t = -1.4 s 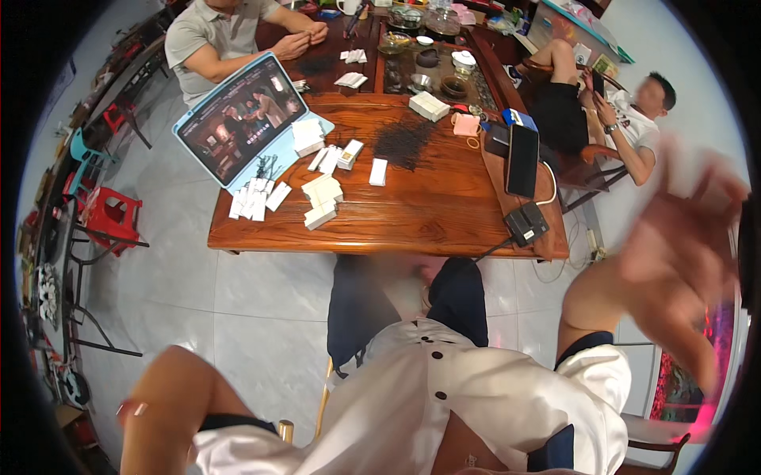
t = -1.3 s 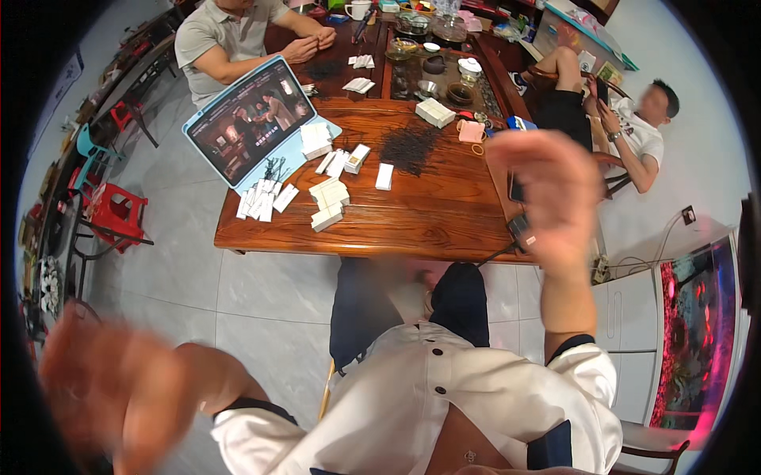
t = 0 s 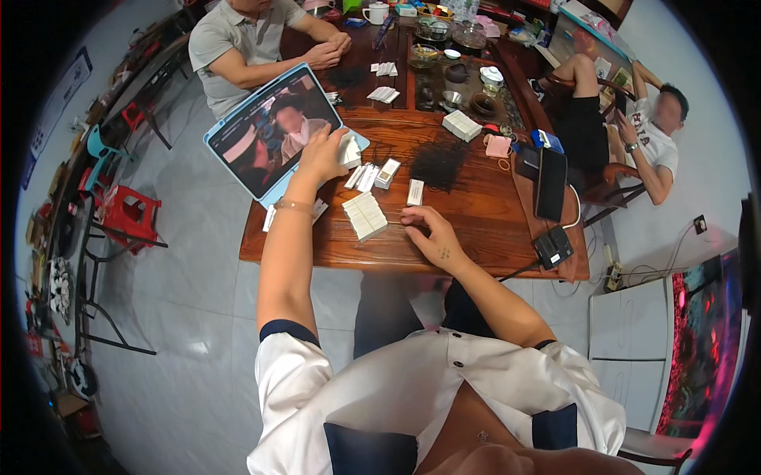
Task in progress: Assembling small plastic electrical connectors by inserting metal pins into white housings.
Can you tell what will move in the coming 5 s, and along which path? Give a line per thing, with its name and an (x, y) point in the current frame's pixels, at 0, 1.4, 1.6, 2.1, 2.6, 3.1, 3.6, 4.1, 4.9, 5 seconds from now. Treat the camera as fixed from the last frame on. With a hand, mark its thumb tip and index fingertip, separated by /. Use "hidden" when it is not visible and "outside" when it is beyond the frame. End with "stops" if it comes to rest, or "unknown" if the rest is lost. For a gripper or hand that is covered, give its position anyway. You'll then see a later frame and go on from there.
thick stack of white tags: (365, 215) (365, 215) (379, 219) (384, 233) (392, 227) (438, 230) (440, 249) (431, 249) (424, 242) (425, 241)
wide stack of white tags: (348, 150) (335, 160) stops
left hand: (341, 169)/(343, 129) (341, 168)/(319, 145) (370, 212)/(349, 177) (361, 240)/(369, 242) (368, 240)/(376, 235) (416, 245)/(417, 207) (428, 251)/(426, 228) (425, 243)/(424, 223) (432, 239)/(427, 223) (432, 234)/(426, 220)
right hand: (409, 230)/(405, 212) (406, 229)/(403, 213) (409, 227)/(406, 212) (408, 226)/(406, 211) (407, 234)/(408, 199) (434, 234)/(433, 204) (442, 255)/(437, 230) (451, 246)/(448, 220) (458, 234)/(452, 212) (456, 234)/(452, 212)

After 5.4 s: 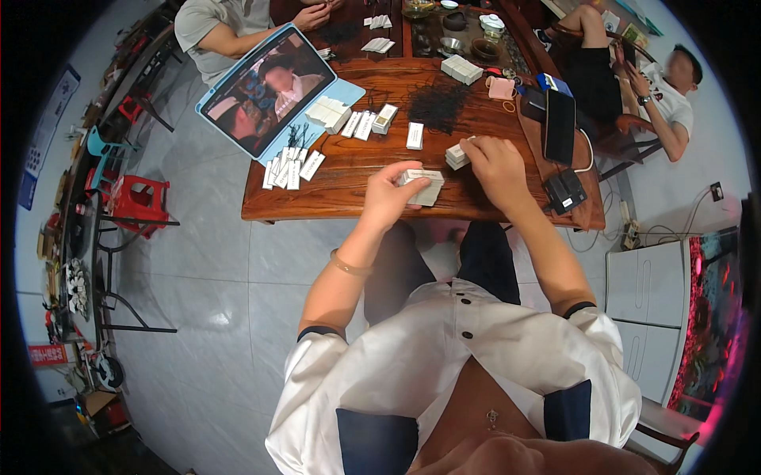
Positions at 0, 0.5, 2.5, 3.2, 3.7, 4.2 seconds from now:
thick stack of white tags: (422, 186) (414, 181) (504, 124) (507, 113) stops
small stack of white tags: (457, 156) (465, 145) (473, 140) stops
left hand: (427, 181)/(422, 166) (413, 183)/(408, 162) (407, 180)/(403, 169) (407, 183)/(407, 178) stops
right hand: (474, 158)/(467, 142) (477, 146)/(468, 133) (521, 123)/(514, 123) (476, 134)/(477, 118) (412, 150)/(412, 121) (416, 166)/(411, 133)

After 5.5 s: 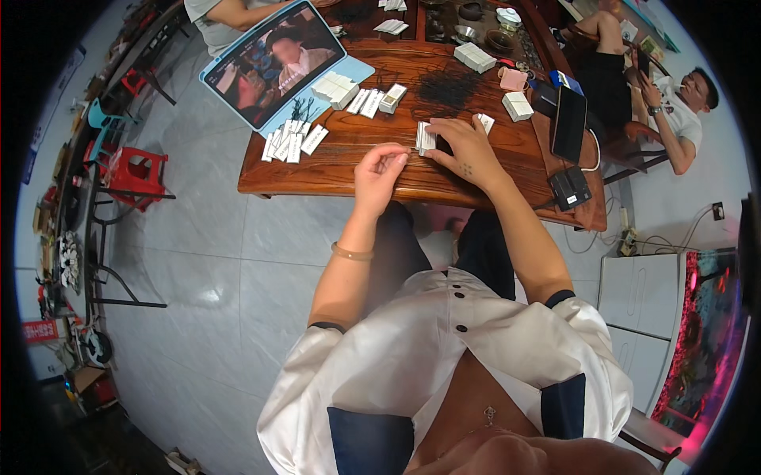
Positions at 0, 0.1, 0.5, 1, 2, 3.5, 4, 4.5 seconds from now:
white paper tag: (426, 138) (427, 137) (411, 163) (431, 185) (412, 174) (402, 185) (396, 182) (410, 188)
thin bunch of printed white tags: hidden hidden hidden hidden (440, 173) (429, 143) stops
left hand: (403, 158)/(404, 148) (400, 153)/(402, 143) (416, 161)/(423, 160) (436, 186)/(436, 188) (423, 172)/(427, 166) (420, 183)/(414, 182) (425, 189)/(411, 173) (421, 188)/(427, 177)
right hand: (430, 154)/(432, 128) (430, 154)/(433, 125) (422, 179)/(418, 151) (437, 180)/(436, 180) (447, 187)/(443, 146) (429, 177)/(425, 172) (437, 176)/(439, 165) (425, 188)/(422, 177)

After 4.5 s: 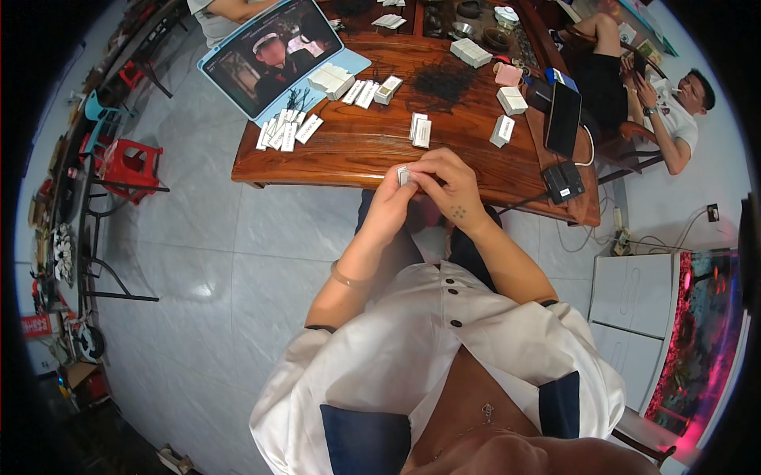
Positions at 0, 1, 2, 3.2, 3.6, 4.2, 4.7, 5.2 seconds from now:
white paper tag: (403, 177) (411, 178) (385, 163) (363, 159) (384, 167) (386, 168) (398, 168) (397, 167)
thin black string: hidden hidden hidden (442, 151) (410, 161) (413, 171) (410, 167) (412, 173)
left hand: (414, 177)/(420, 166) (410, 170)/(424, 172) (401, 164)/(396, 155) (391, 155)/(376, 148) (409, 169)/(397, 160) (410, 171)/(398, 163) (402, 170)/(408, 169) (400, 171)/(402, 164)
right hand: (418, 176)/(415, 165) (416, 200)/(410, 157) (454, 114)/(459, 113) (453, 158)/(458, 151) (430, 178)/(422, 154) (422, 179)/(424, 173) (408, 173)/(415, 169) (406, 174)/(412, 170)

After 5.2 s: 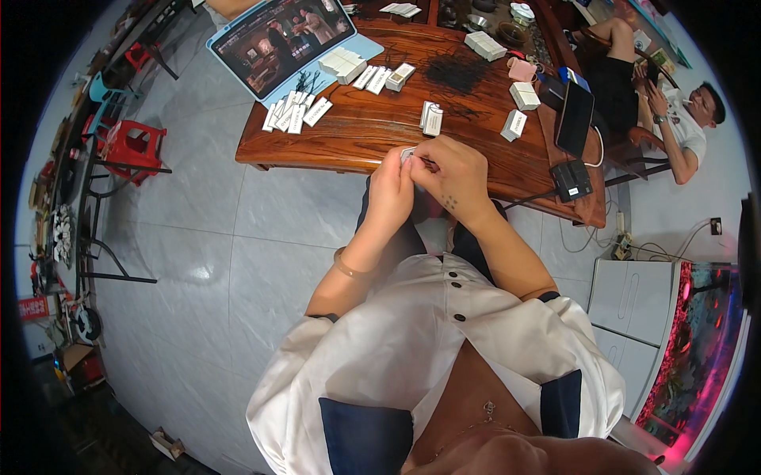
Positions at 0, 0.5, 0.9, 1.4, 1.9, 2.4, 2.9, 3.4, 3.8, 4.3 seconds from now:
white paper tag: (407, 154) (409, 154) (405, 151) (403, 152) (421, 167) (407, 165) (407, 170) (405, 175) (408, 174) (412, 177)
thin black string: (422, 160) (415, 156) (410, 154) (405, 150) (424, 150) (420, 156) (421, 156) (429, 152) stops
left hand: (409, 158)/(412, 152) (409, 159)/(410, 148) (406, 158)/(405, 147) (401, 156)/(404, 150) (419, 170)/(431, 168) (413, 166)/(418, 156) (412, 168)/(419, 170) (414, 174)/(418, 175) (416, 174)/(419, 172) (426, 178)/(419, 171)
right hand: (416, 161)/(423, 158) (418, 160)/(422, 154) (414, 162)/(420, 157) (415, 159)/(422, 155) (431, 137)/(424, 135) (425, 154)/(420, 145) (429, 160)/(422, 149) (459, 131)/(451, 128) (430, 154)/(422, 156) (447, 134)/(433, 131)

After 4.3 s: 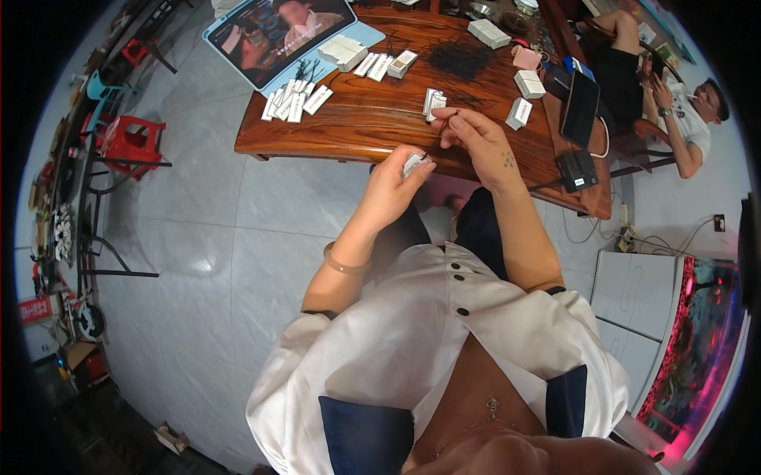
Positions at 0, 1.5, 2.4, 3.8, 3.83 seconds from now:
thin black string: (436, 137) (430, 165) (429, 172) (437, 170) (437, 170)
right hand: (451, 121)/(436, 118) (442, 172)/(439, 161) (430, 189)/(437, 173) (460, 148)/(457, 146) (461, 145)/(458, 143)

